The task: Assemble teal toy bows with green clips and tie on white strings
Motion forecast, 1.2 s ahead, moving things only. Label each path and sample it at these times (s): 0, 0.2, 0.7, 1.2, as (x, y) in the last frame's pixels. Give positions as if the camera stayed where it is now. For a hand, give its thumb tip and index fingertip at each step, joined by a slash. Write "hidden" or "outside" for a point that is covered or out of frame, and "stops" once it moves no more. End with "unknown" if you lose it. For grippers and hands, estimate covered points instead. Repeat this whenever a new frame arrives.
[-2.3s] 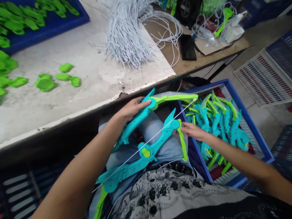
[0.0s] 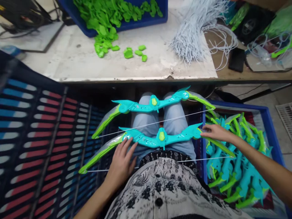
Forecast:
teal toy bow with green tips: (154, 105) (154, 105) (158, 115) (162, 110)
teal toy bow with green tips: (162, 139) (162, 138) (163, 140) (157, 118)
left hand: (136, 153)/(142, 141) (120, 165)/(127, 156) (145, 143)/(151, 134) (147, 118)/(150, 105)
right hand: (200, 133)/(203, 131) (181, 115)/(177, 110) (165, 116)/(165, 112) (174, 80)/(174, 79)

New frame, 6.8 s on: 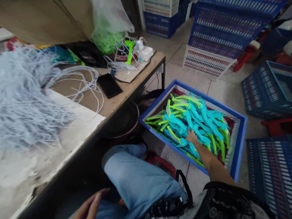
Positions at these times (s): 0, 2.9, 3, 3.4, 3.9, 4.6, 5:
teal toy bow with green tips: hidden hidden hidden hidden (204, 115) outside outside
teal toy bow with green tips: hidden (173, 146) (171, 148) (151, 175) outside outside outside
teal toy bow with green tips: hidden (171, 159) (167, 163) (152, 190) outside outside outside
right hand: (187, 137)/(189, 129) (183, 157)/(178, 143) (180, 160)/(174, 146) unknown

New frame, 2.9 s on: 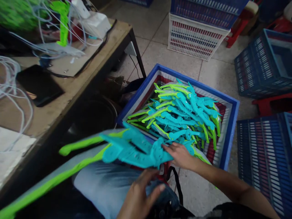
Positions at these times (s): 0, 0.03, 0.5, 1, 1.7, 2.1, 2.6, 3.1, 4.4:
teal toy bow with green tips: hidden hidden hidden (192, 106) outside outside outside outside outside
teal toy bow with green tips: (157, 148) (154, 151) (131, 188) outside outside outside stops
teal toy bow with green tips: (159, 158) (154, 163) (138, 196) outside outside stops
left hand: (162, 185)/(161, 170) (158, 191)/(158, 175) unknown
right hand: (169, 159)/(162, 144) (165, 163)/(158, 149) unknown

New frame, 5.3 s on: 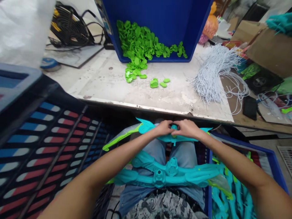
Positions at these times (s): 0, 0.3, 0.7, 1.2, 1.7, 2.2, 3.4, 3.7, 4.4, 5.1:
teal toy bow with green tips: (174, 134) (174, 135) (175, 138) (177, 139) (178, 139) (178, 139) (173, 140) (171, 139) (173, 140) (173, 139)
small green plastic clip: (163, 85) (163, 85) (181, 107) (181, 121) (177, 139) (177, 141) hidden hidden hidden hidden
white string: hidden hidden hidden hidden hidden hidden (246, 138) (248, 133) (245, 129) (239, 134)
left hand: (176, 131)/(175, 127) (173, 146)/(177, 132) (179, 137)/(172, 137) (181, 134)/(173, 135) (181, 133)/(176, 136) (178, 142)/(177, 136) (212, 161)/(212, 161) (221, 167)/(221, 167) (229, 171)/(226, 173) (216, 160)/(212, 161)
right hand: (171, 129)/(172, 122) (163, 86)/(164, 85) (182, 108)/(178, 105) (179, 125)/(179, 121) (177, 143)/(176, 141) (172, 145)/(177, 130) (247, 182)/(244, 182) (238, 172)/(234, 173) (237, 173)/(234, 173) (231, 171)/(237, 162)

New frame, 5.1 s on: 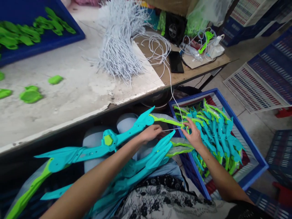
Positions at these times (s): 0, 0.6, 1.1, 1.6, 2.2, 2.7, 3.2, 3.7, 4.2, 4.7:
teal toy bow with green tips: (109, 144) (113, 139) (113, 140) (125, 128) (120, 132) (116, 139) (117, 140) (114, 140) (117, 139) (115, 137)
white string: (172, 94) (106, 151) (66, 199) (52, 175) (55, 169) (36, 195) (58, 184) (35, 187) (37, 183) (37, 178)
left hand: (166, 130)/(163, 133) outside outside/(25, 186) outside outside outside outside outside unknown
right hand: (183, 128)/(184, 118) (182, 118)/(183, 108) (105, 151)/(86, 147) (110, 139)/(98, 137) (110, 140)/(101, 136) outside outside outside outside outside

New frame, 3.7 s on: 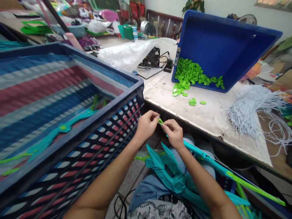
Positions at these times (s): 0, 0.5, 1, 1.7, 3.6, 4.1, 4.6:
teal toy bow with green tips: (203, 156) (206, 158) (207, 157) (209, 168) (97, 152) hidden hidden
white string: (205, 155) (220, 159) (220, 158) (219, 173) hidden hidden hidden
left hand: (162, 117)/(161, 118) (165, 119)/(163, 120) (165, 122)/(165, 120) (166, 119)/(167, 120) (91, 159)/(93, 152) unknown
right hand: (163, 126)/(162, 128) (163, 119)/(159, 117) (165, 119)/(161, 120) (177, 128)/(174, 128) unknown

